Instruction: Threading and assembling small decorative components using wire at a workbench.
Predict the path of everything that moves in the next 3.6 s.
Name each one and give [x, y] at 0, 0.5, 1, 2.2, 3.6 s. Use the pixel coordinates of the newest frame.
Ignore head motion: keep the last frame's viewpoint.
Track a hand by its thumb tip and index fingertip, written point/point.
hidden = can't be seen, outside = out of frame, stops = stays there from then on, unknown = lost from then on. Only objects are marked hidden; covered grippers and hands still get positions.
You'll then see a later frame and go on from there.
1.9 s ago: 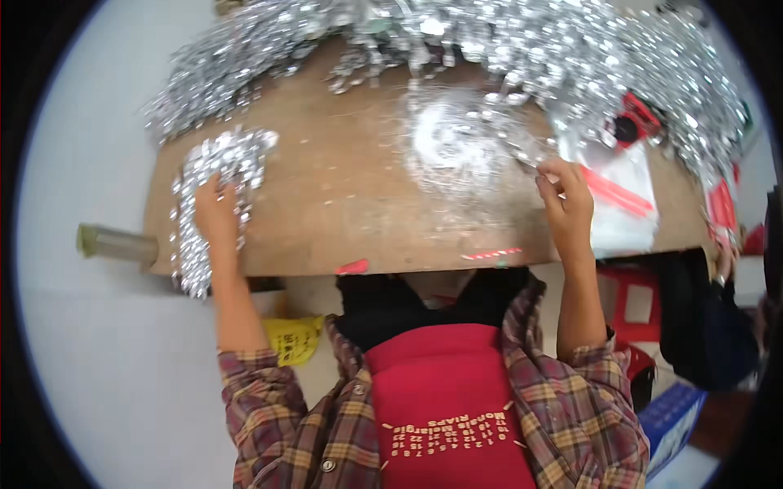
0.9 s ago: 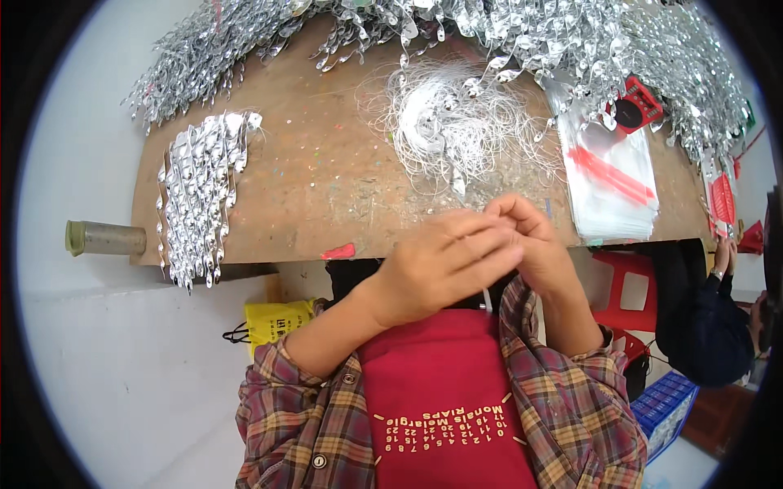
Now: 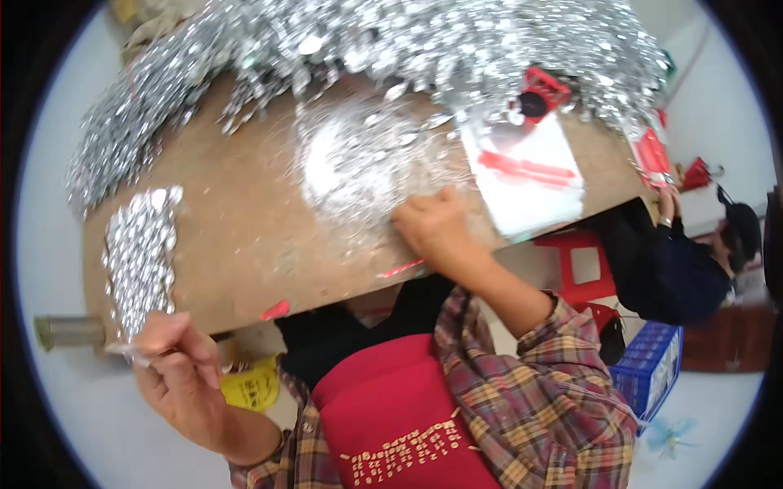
twisted silver spiral rod: [157, 358] [280, 301] [327, 277] [322, 268] [352, 278]
thin white string: hidden hidden [375, 249] [361, 257] [368, 260]
left hand: [168, 359]/[173, 324] [297, 312]/[300, 295] [345, 291]/[338, 268] [341, 274]/[346, 278] [354, 292]/[359, 250]
right hand: [400, 224]/[402, 221] [375, 222]/[372, 220] [386, 248]/[384, 249] [385, 231]/[380, 217] [385, 265]/[387, 264]

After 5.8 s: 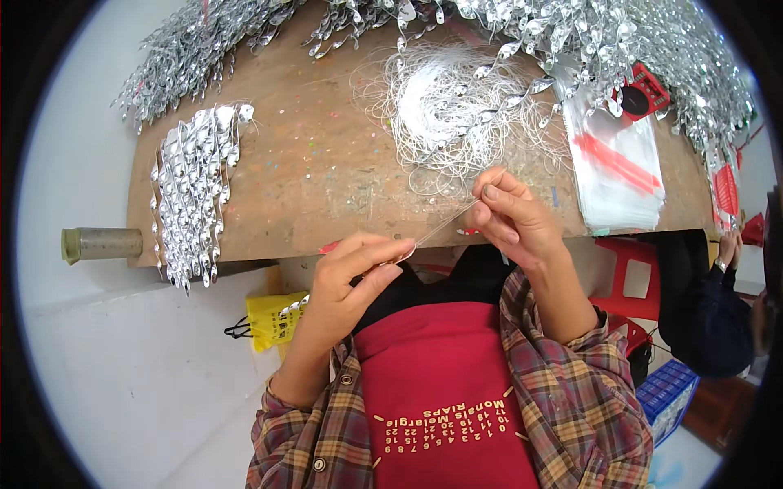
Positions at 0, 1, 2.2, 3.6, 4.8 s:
twisted silver spiral rod: [355, 278] [396, 263] [413, 265] [414, 279] [443, 263]
thin white string: [445, 222] [450, 230] [445, 230] [446, 242] [499, 211]
left hand: [394, 272]/[406, 246] [428, 247]/[427, 243] [428, 238]/[433, 234] [430, 241]/[436, 236] [456, 271]/[474, 244]
right hand: [490, 187]/[481, 188] [475, 223]/[468, 207] [459, 233]/[455, 222] [457, 236]/[456, 229] [588, 140]/[579, 127]

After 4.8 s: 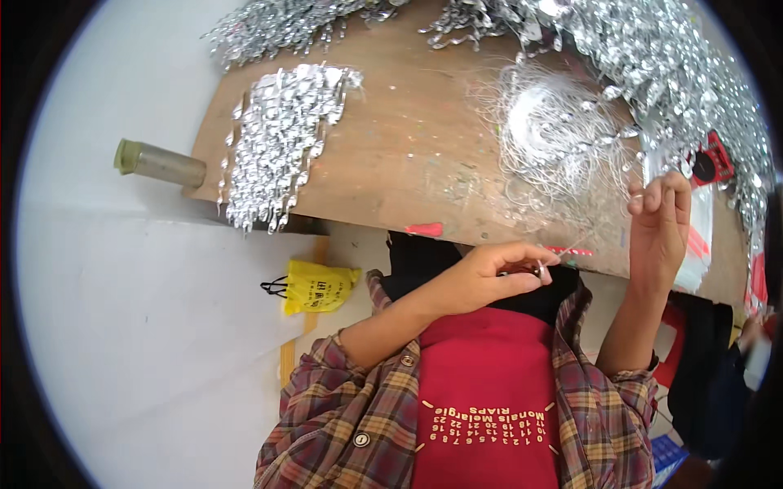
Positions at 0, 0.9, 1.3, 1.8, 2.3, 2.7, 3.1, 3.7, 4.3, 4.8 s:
twisted silver spiral rod: [526, 269] [294, 107] hidden hidden hidden hidden hidden hidden hidden hidden
twisted silver spiral rod: [586, 105] [586, 105] [559, 132] [468, 186] [442, 175] [432, 176] [438, 178] [309, 220] [307, 213] [359, 198]
twisted silver spiral rod: [596, 142] [596, 142] [596, 142] [596, 142] [596, 142] [560, 131] [563, 140] [563, 140] [565, 141] hidden
left hand: [537, 279]/[556, 259] [314, 85]/[302, 62] [419, 157]/[421, 125] [458, 111]/[481, 110] [407, 95]/[427, 89] [393, 105]/[413, 95] [401, 106]/[421, 96] [157, 210]/[156, 168] [234, 186]/[253, 142] [319, 153]/[338, 126]
right hand: [669, 193]/[665, 180] [596, 168]/[594, 149] [591, 132]/[584, 109] [476, 274]/[461, 250] [516, 213]/[496, 188] [507, 215]/[499, 203] [484, 279]/[473, 249] [498, 258]/[493, 281] [590, 89]/[594, 87] [512, 207]/[497, 178]

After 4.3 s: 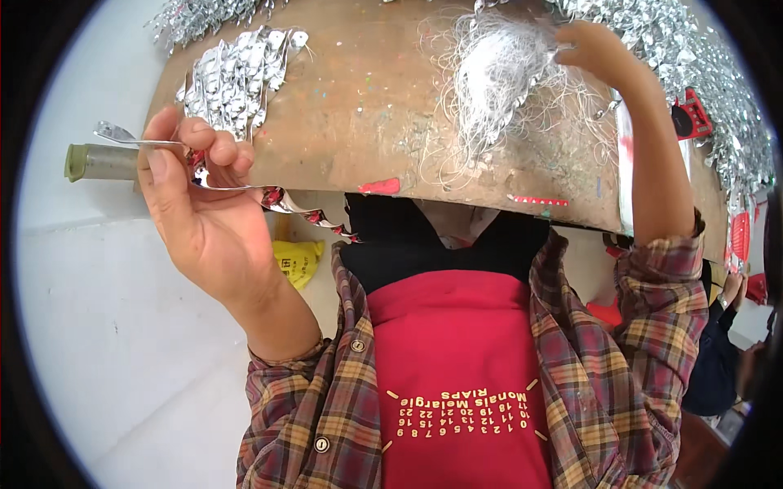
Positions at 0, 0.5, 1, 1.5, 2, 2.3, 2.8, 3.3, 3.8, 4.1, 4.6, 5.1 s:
twisted silver spiral rod: [232, 187] [288, 160] [314, 157] [347, 185] [390, 175] [413, 161] [475, 159] [458, 156] [465, 175] [488, 169] [506, 178] [505, 181]
twisted silver spiral rod: [524, 88] hidden hidden hidden hidden [551, 68] stops
bundle of white strings: [502, 73] [499, 72] [509, 55] stops
thin white string: hidden hidden hidden hidden [472, 127] [511, 139] [504, 153] [521, 156] [498, 178] [522, 174] [530, 171] [530, 176]
left hand: [150, 169]/[170, 118] [236, 115]/[259, 84] [276, 113]/[296, 90] [337, 136]/[344, 109] [403, 158]/[414, 146] [431, 162]/[438, 149] [507, 175]/[489, 170] [488, 169]/[485, 169] [483, 185]/[472, 189] [501, 189]/[503, 168] [507, 193]/[516, 157] [502, 188]/[509, 180]
right hand: [549, 34]/[553, 32] [469, 160]/[451, 130] [509, 102]/[504, 65] [474, 150]/[474, 144] [487, 158]/[493, 160] [517, 143]/[516, 144] [518, 156]/[511, 157] [558, 145]/[555, 136] [509, 193]/[509, 182] [545, 184]/[545, 180] [551, 173]/[555, 169] [554, 170]/[557, 166]

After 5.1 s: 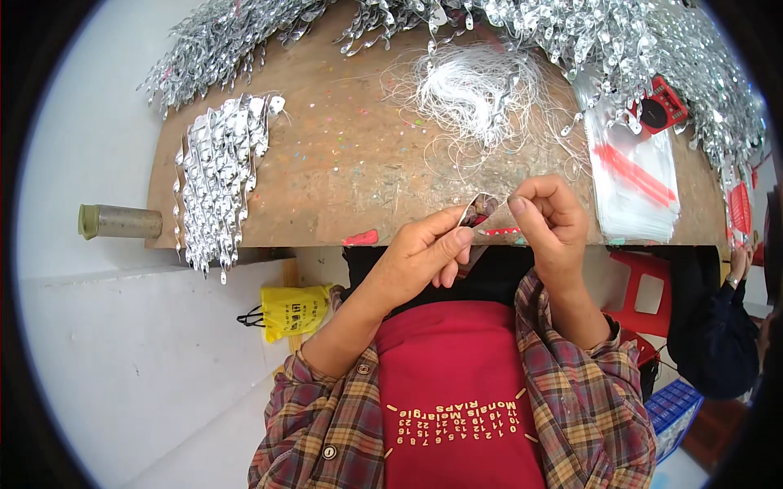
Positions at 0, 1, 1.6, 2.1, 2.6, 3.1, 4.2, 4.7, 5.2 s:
twisted silver spiral rod: [471, 220] [463, 215] [477, 231] [470, 229] [473, 243] [407, 252] hidden [445, 265] [452, 266]
thin white string: [494, 211] [491, 206] [487, 223] [480, 210] [506, 214] [514, 199] [471, 238] [473, 234] [475, 225]
left hand: [467, 229]/[479, 216] [461, 224]/[477, 213] [468, 234]/[478, 213] [463, 221]/[469, 218] [474, 240]/[479, 201] [468, 239]/[490, 206] [456, 280]/[473, 255] [453, 243]/[456, 239] [458, 234]/[465, 229]
right hand: [517, 203]/[519, 199] [512, 217]/[514, 213] [499, 223]/[498, 214] [496, 224]/[486, 211] [522, 203]/[508, 203] [536, 184]/[523, 185] [480, 225]/[473, 231] [502, 217]/[497, 197] [480, 223]/[476, 218]

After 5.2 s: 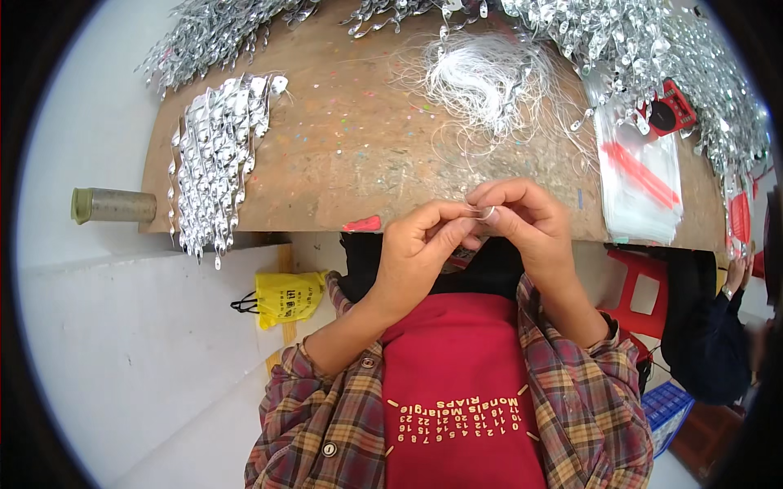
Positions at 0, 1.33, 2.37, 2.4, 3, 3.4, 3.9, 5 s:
twisted silver spiral rod: [460, 256] [458, 256] [447, 266] [447, 266] [445, 265] [454, 258] [463, 258] [461, 260]
right hand: [491, 213]/[487, 207] [488, 216]/[486, 204] [496, 224]/[492, 210] [496, 223]/[493, 210] [499, 223]/[495, 211] [499, 213]/[497, 207] [488, 219]/[491, 211] [501, 218]/[501, 215]

